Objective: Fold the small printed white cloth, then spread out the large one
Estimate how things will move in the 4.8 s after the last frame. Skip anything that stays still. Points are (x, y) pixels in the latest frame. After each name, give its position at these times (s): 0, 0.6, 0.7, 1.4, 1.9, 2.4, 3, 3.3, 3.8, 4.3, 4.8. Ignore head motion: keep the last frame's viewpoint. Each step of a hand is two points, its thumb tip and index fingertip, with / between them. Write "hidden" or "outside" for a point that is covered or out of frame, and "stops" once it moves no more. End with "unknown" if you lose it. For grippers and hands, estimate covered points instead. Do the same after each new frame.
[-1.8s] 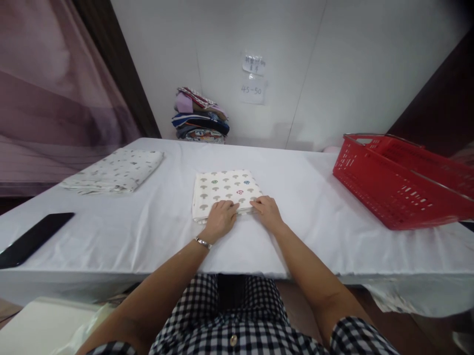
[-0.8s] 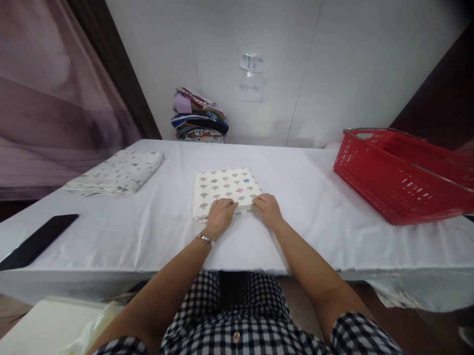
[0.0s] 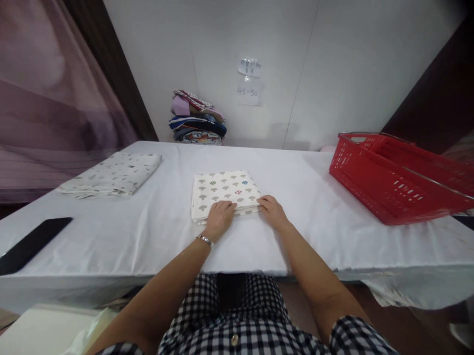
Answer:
right hand: (262, 207)/(255, 202) (261, 207)/(255, 201) (261, 207)/(255, 201) (261, 208)/(256, 200) (259, 205)/(254, 202) (259, 202)/(253, 200) (263, 204)/(256, 202) (263, 205)/(258, 202) (264, 203)/(259, 203) (260, 205)/(255, 200) (254, 210)/(244, 202)

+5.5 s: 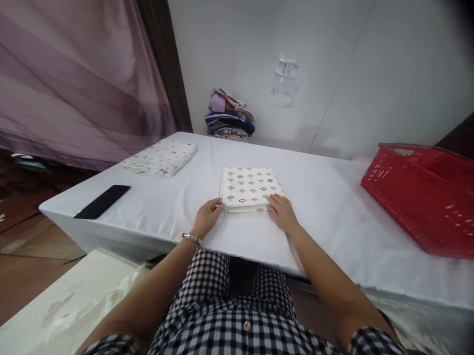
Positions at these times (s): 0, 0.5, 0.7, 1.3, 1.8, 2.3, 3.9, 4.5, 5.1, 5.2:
small white printed cloth: (251, 188) (253, 187) (252, 186) (252, 187) (252, 190) (260, 195) stops
left hand: (223, 205)/(222, 200) (228, 202)/(222, 195) (227, 199)/(223, 192) (223, 203)/(221, 195) (230, 207)/(227, 201) (234, 193)/(232, 203) unknown
right hand: (270, 207)/(264, 198) (238, 208)/(235, 202) (238, 207)/(234, 201) (253, 200)/(249, 199) (280, 194)/(281, 189) (262, 200)/(258, 197) (242, 228)/(236, 214) (241, 227)/(238, 212) (241, 226)/(239, 214) (242, 226)/(239, 216)

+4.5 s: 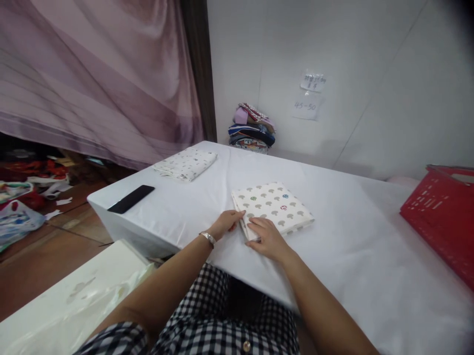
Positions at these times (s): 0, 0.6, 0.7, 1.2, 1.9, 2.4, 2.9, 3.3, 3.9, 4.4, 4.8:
left hand: (246, 211)/(239, 220) (249, 219)/(240, 225) (249, 219)/(240, 225) (243, 215)/(239, 219) (243, 220)/(241, 219) (244, 204)/(239, 212) (246, 205)/(239, 212) (239, 198)/(235, 204) (238, 197)/(236, 196) (243, 226)/(240, 220) (262, 239)/(266, 231)
right hand: (246, 243)/(245, 227) (246, 243)/(246, 230) (247, 243)/(246, 232) (251, 232)/(246, 235) (249, 236)/(246, 241) (243, 248)/(240, 238) (245, 243)/(243, 230) (244, 250)/(240, 233) (255, 242)/(243, 237) (305, 261)/(295, 255) (290, 246)/(284, 240)

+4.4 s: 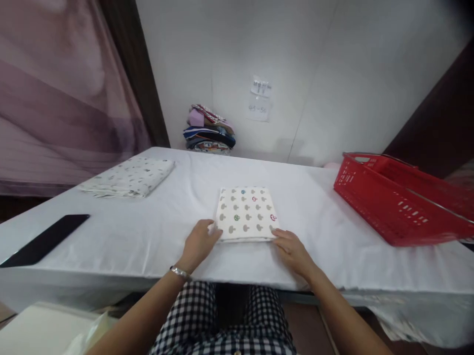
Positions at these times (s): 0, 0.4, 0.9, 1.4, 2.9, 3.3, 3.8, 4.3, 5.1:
small white printed cloth: (247, 212) (247, 211) (246, 210) (246, 211) (247, 211) (248, 211) (250, 214) (246, 211) (226, 211)
left hand: (221, 230)/(217, 226) (242, 237)/(244, 229) (239, 234)/(246, 228) (242, 237)/(249, 228) (229, 215)/(223, 208) (234, 213)/(227, 212) (238, 222)/(231, 220) (227, 213)/(224, 208) (223, 237)/(234, 229)
right hand: (280, 244)/(272, 242) (266, 235)/(261, 231) (264, 233)/(258, 230) (264, 236)/(258, 231) (252, 214)/(252, 206) (253, 215)/(254, 207) (257, 215)/(256, 209) (269, 219)/(269, 211) (261, 200)/(260, 197)

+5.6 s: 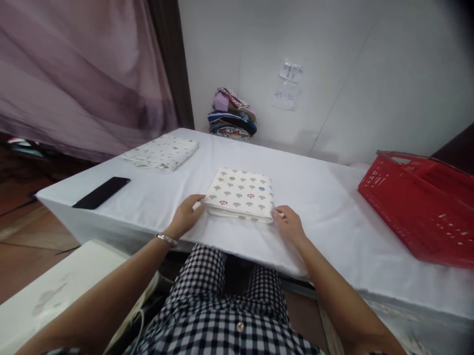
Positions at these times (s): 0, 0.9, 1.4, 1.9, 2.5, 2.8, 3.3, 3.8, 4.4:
left hand: (203, 205)/(205, 197) (206, 208)/(205, 198) (204, 209)/(204, 197) (201, 208)/(204, 196) (202, 209)/(205, 196) (203, 210)/(209, 203) (212, 217)/(225, 203) (221, 209)/(237, 203) (225, 200)/(240, 193)
right hand: (274, 214)/(272, 212) (265, 217)/(259, 212) (267, 216)/(260, 213) (266, 216)/(259, 213) (267, 219)/(263, 210) (270, 221)/(270, 213) (270, 224)/(268, 212) (263, 219)/(253, 208) (255, 212)/(247, 197)

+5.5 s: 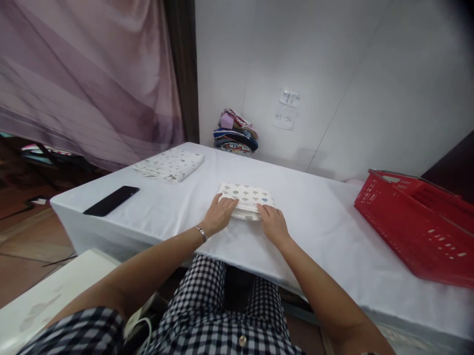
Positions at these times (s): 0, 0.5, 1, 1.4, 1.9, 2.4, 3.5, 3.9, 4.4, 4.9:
small white printed cloth: (244, 200) (252, 197) (249, 218) (256, 210) (245, 205) (242, 202) (240, 205) stops
left hand: (227, 212)/(241, 203) (230, 196)/(240, 186) (242, 178)/(252, 163) (240, 187)/(232, 179) (233, 183)/(233, 174) (250, 204)/(247, 195) (251, 194)/(247, 186) (250, 193)/(247, 187) (249, 192)/(245, 183) (249, 192)/(243, 184)
right hand: (266, 218)/(257, 206) (278, 208)/(272, 192) (289, 190)/(291, 178) (284, 204)/(290, 199) (274, 215)/(274, 211) (267, 202)/(264, 204) (260, 189)/(262, 191) (263, 188)/(262, 192) (260, 183)/(260, 187) (260, 183)/(260, 187)

